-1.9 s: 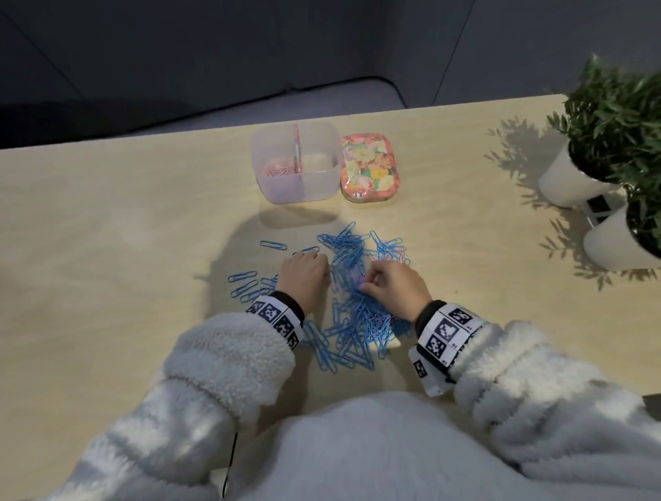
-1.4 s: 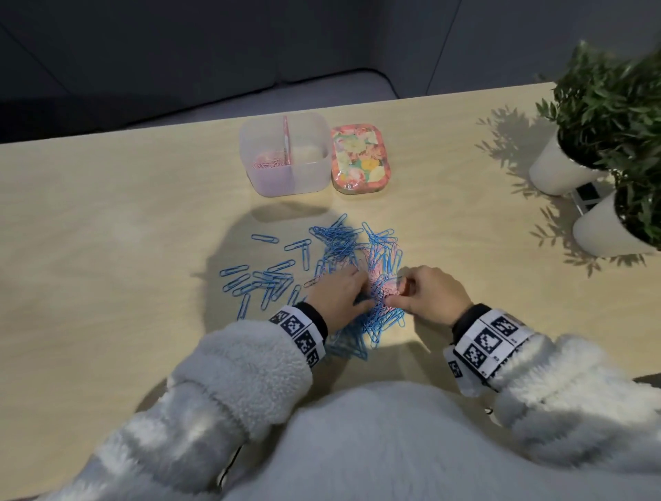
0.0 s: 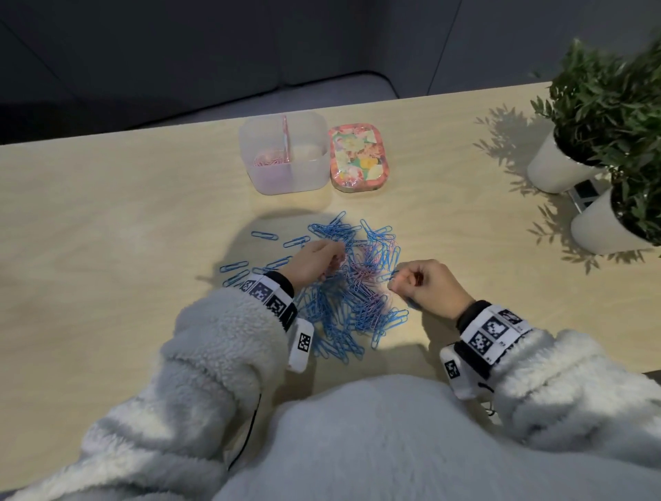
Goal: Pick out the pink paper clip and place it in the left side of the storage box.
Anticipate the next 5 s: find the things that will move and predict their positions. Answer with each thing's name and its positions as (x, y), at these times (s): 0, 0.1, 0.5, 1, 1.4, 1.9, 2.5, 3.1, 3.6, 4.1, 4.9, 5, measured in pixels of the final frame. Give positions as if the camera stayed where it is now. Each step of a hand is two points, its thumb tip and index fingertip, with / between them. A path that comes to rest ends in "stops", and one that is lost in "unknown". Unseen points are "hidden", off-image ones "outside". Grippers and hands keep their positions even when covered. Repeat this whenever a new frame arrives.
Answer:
small bunch of pink paper clips: hidden hidden (407, 270) (389, 254) (375, 242) (357, 226) (278, 139) hidden hidden hidden hidden hidden
left hand: (344, 245)/(339, 263) (352, 249)/(341, 272) (362, 272)/(351, 271) (284, 199)/(286, 205) (262, 147)/(269, 140) (308, 222)/(315, 223) (303, 270)/(302, 270) (278, 256)/(292, 258) (296, 265)/(297, 265) (315, 259)/(312, 264) (300, 256)/(306, 254) (306, 255)/(313, 261)
right hand: (390, 287)/(397, 292) (402, 272)/(406, 278) (395, 255)/(392, 266) (355, 270)/(363, 273) (348, 271)/(358, 267) (353, 232)/(361, 238) (276, 134)/(279, 135) (307, 181)/(302, 195) (342, 271)/(341, 270) (371, 265)/(376, 257) (355, 227)/(352, 230) (360, 221)/(352, 223)

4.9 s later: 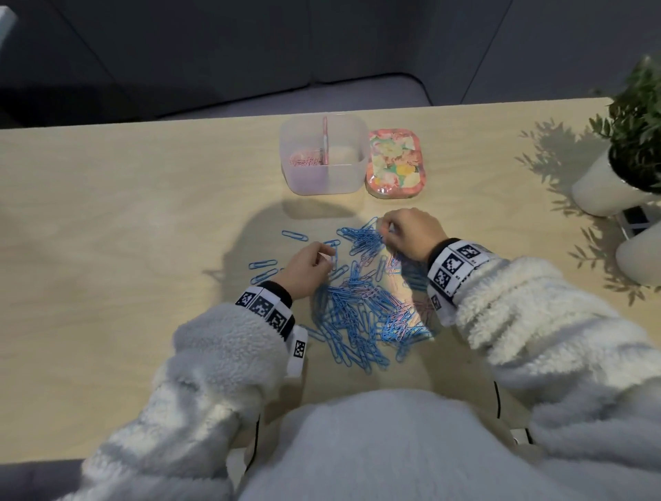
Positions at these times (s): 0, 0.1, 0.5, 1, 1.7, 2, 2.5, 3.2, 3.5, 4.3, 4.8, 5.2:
left hand: (329, 259)/(336, 258) (336, 260)/(343, 266) (339, 266)/(334, 267) (335, 255)/(341, 267) (334, 268)/(330, 276) (305, 264)/(305, 267) (304, 256)/(310, 265) (323, 280)/(314, 278) (314, 255)/(308, 265) (291, 132)/(300, 137) (318, 148)/(326, 150) (334, 316)/(328, 299)
right hand: (388, 235)/(384, 237) (394, 230)/(384, 230) (368, 260)/(361, 259) (375, 264)/(376, 267) (364, 264)/(374, 268) (367, 270)/(373, 273) (329, 271)/(326, 273) (372, 294)/(370, 291) (369, 268)/(368, 271) (323, 117)/(314, 133) (375, 258)/(370, 259) (351, 323)/(357, 301)

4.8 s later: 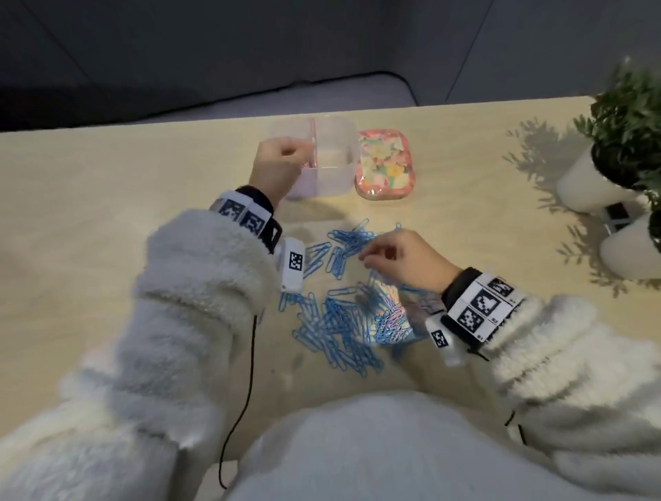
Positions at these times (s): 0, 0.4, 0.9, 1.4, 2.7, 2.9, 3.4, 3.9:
left hand: (307, 151)/(315, 153) (327, 321)/(321, 304) (340, 315)/(333, 306) (333, 315)/(332, 306) (349, 272)/(354, 279) (383, 257)/(373, 263) (360, 258)/(355, 260) (371, 252)/(370, 250)
right hand: (368, 261)/(362, 262) (345, 328)/(350, 305) (348, 329)/(352, 319) (371, 300)/(368, 297) (371, 328)/(372, 326) (403, 289)/(406, 290) (404, 242)/(414, 244) (382, 256)/(397, 247)

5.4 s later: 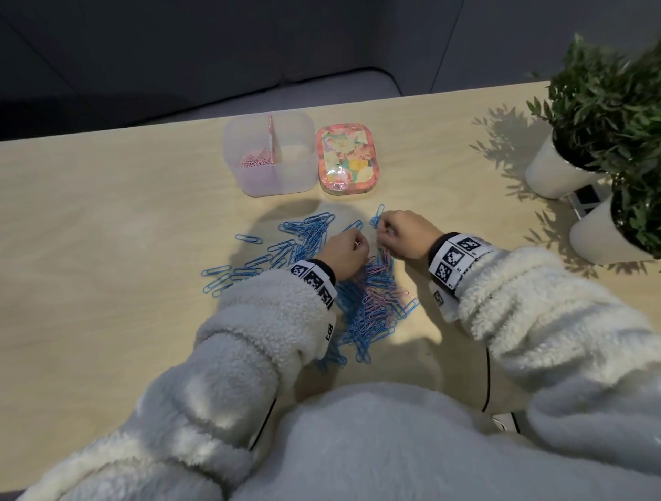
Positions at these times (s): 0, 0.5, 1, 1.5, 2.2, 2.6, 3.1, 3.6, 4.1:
bunch of pink paper clips: hidden (415, 233) (403, 224) (272, 134) hidden hidden hidden hidden hidden
left hand: (362, 245)/(366, 249) (362, 257)/(359, 256) (255, 146)/(262, 147) (230, 174)/(246, 164) (342, 290)/(354, 279) (339, 279)/(337, 277) (341, 245)/(337, 243) (362, 263)/(360, 258) (333, 255)/(339, 251)
right hand: (381, 234)/(384, 239) (398, 246)/(401, 240) (388, 235)/(395, 235) (270, 128)/(263, 122) (401, 238)/(390, 240) (399, 238)/(407, 240) (396, 244)/(395, 246) (390, 251)/(389, 256) (401, 237)/(389, 238)

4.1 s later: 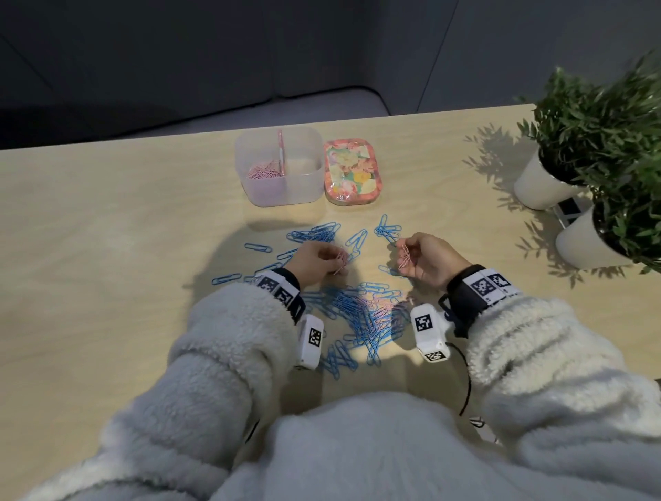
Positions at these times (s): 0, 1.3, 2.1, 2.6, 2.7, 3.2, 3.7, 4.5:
bunch of pink paper clips: (340, 261) (345, 278) (332, 271) (317, 276) (317, 277) (346, 290) (333, 291) (330, 289)
bunch of pink paper clips: (403, 254) (393, 266) (379, 256) hidden hidden hidden hidden hidden
left hand: (342, 262)/(347, 258) (352, 287)/(350, 282) (335, 265)/(339, 274) (321, 250)/(330, 267) (328, 253)/(332, 270) (359, 301)/(350, 296) (340, 306)/(339, 294) (337, 297)/(332, 295)
right hand: (405, 245)/(395, 246) (383, 279)/(387, 278) (376, 253)/(367, 253) (350, 270)/(358, 267) (352, 272)/(359, 273) (380, 258)/(384, 265) (368, 289)/(372, 292) (345, 292)/(344, 288)

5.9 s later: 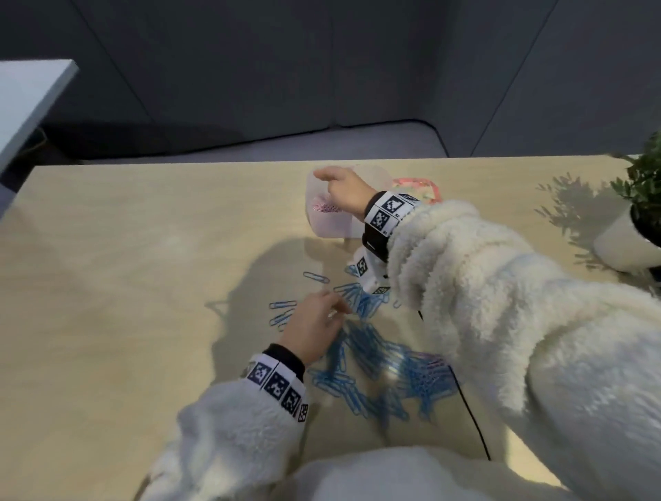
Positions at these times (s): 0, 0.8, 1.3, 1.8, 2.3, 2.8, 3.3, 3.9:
pink paper clip: hidden hidden (456, 342) (491, 333) hidden hidden hidden hidden
left hand: (341, 311)/(347, 311) (420, 344)/(420, 342) (401, 331)/(406, 327) (429, 327)/(424, 340) (386, 319)/(384, 321) (426, 344)/(423, 340) (431, 349)/(436, 343) (427, 331)/(430, 340)
right hand: (336, 193)/(317, 179) (443, 364)/(448, 361) (455, 344)/(463, 350) (493, 332)/(499, 331) (485, 313)/(496, 336) (461, 350)/(460, 344) (464, 353)/(468, 360) (499, 332)/(504, 346)

